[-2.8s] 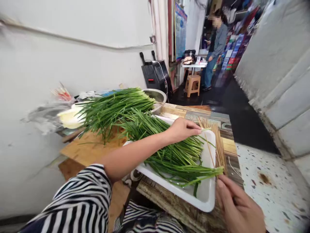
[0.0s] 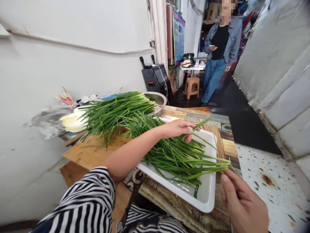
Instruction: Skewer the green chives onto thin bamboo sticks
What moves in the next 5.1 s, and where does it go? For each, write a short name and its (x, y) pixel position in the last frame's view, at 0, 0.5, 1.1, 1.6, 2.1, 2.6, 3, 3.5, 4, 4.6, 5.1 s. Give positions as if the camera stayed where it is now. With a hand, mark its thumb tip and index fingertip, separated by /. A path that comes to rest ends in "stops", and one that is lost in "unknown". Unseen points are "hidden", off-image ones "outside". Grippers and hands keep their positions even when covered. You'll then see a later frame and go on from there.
thin bamboo skewer: (225, 162) (222, 163) (220, 161) (219, 161) (219, 157) (219, 157) (219, 159) stops
short green chive leaf: (201, 124) (202, 118) (200, 124) (198, 106) hidden hidden hidden hidden hidden hidden hidden
left hand: (196, 131)/(202, 132) (188, 118)/(190, 122) (193, 129)/(197, 126) (192, 115)/(195, 114) (155, 107)/(164, 108) (172, 135)/(174, 134) (181, 133)/(183, 135) (201, 133)/(202, 130) (203, 134)/(204, 128) stops

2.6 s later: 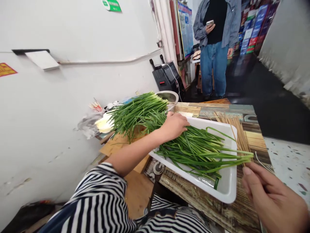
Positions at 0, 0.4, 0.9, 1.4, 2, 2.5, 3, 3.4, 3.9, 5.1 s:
thin bamboo skewer: (240, 150) (239, 152) (238, 153) (238, 153) (237, 153) (237, 153) (237, 154) (236, 156) (237, 155) (237, 153)
bunch of green chives: (226, 160) (224, 161) (222, 162) stops
left hand: (185, 130)/(188, 129) (195, 128)/(197, 130) (215, 126)/(217, 123) (218, 126)/(220, 120) (218, 126)/(221, 119) (217, 126)/(221, 120) (218, 130)/(224, 123) (221, 147)/(232, 147) (202, 140)/(204, 138) (213, 128)/(222, 121)
right hand: (243, 170)/(245, 163) (244, 171)/(243, 164) (243, 171)/(239, 164) (243, 170)/(238, 164) (242, 170)/(237, 164) (241, 171)/(237, 164) (242, 172)/(239, 166) (242, 175)/(239, 167) (242, 177)/(241, 170) (240, 174)/(239, 167)

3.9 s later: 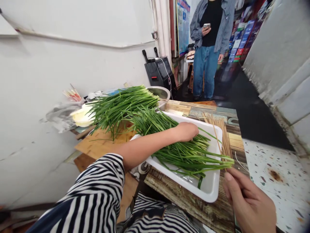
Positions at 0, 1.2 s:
left hand: (191, 140)/(193, 138) (203, 129)/(212, 123)

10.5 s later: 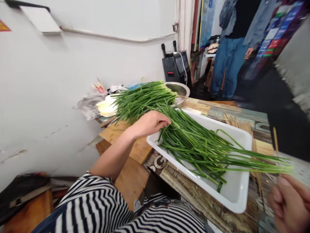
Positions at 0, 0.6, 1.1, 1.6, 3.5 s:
thin bamboo skewer: hidden hidden (266, 146) (251, 144) (247, 150)
bunch of green chives: hidden hidden (234, 155) (225, 155) (224, 164)
left hand: (164, 123)/(171, 125) (199, 148)/(199, 150) (232, 148)/(236, 148) (252, 148)/(248, 138) (279, 45)/(251, 54)

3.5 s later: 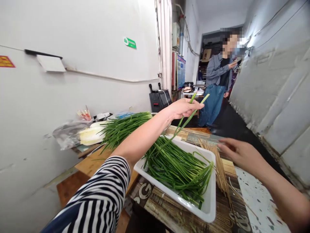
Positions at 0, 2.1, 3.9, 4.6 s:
thin bamboo skewer: (213, 166) (213, 166) (213, 166) (217, 175)
few green chive stalks: (186, 116) (217, 116) (164, 141) (191, 138)
left hand: (206, 106)/(197, 107) (231, 113)/(229, 120) (171, 135)/(175, 137) (199, 143)/(198, 142)
right hand: (213, 141)/(212, 139) (296, 101)/(289, 105) (220, 173)/(219, 173) (223, 204)/(220, 184)

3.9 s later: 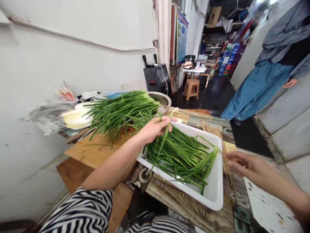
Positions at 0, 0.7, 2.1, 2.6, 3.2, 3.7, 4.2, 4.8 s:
thin bamboo skewer: (219, 151) (226, 162) (224, 159) (223, 160) (224, 160) (225, 160) (223, 156) (224, 155)
bunch of green chives: (203, 166) (208, 171) (208, 170) (208, 170) (208, 171) (209, 168) (208, 165) (207, 167)
few green chive stalks: (165, 126) (198, 122) (197, 127) (197, 127) (198, 129) (202, 142) (196, 128) (202, 133)
left hand: (174, 118)/(178, 121) (207, 128)/(205, 126) (205, 131)/(204, 136) (205, 131)/(205, 135) (205, 132)/(209, 130) (211, 147)/(221, 148) (205, 132)/(208, 130) (212, 141)/(209, 144)
right hand: (227, 159)/(225, 158) (231, 191)/(227, 171) (231, 189)/(227, 171) (232, 192)/(227, 172) (231, 192)/(227, 172) (233, 186)/(227, 170) (229, 180)/(226, 165) (238, 156)/(234, 148)

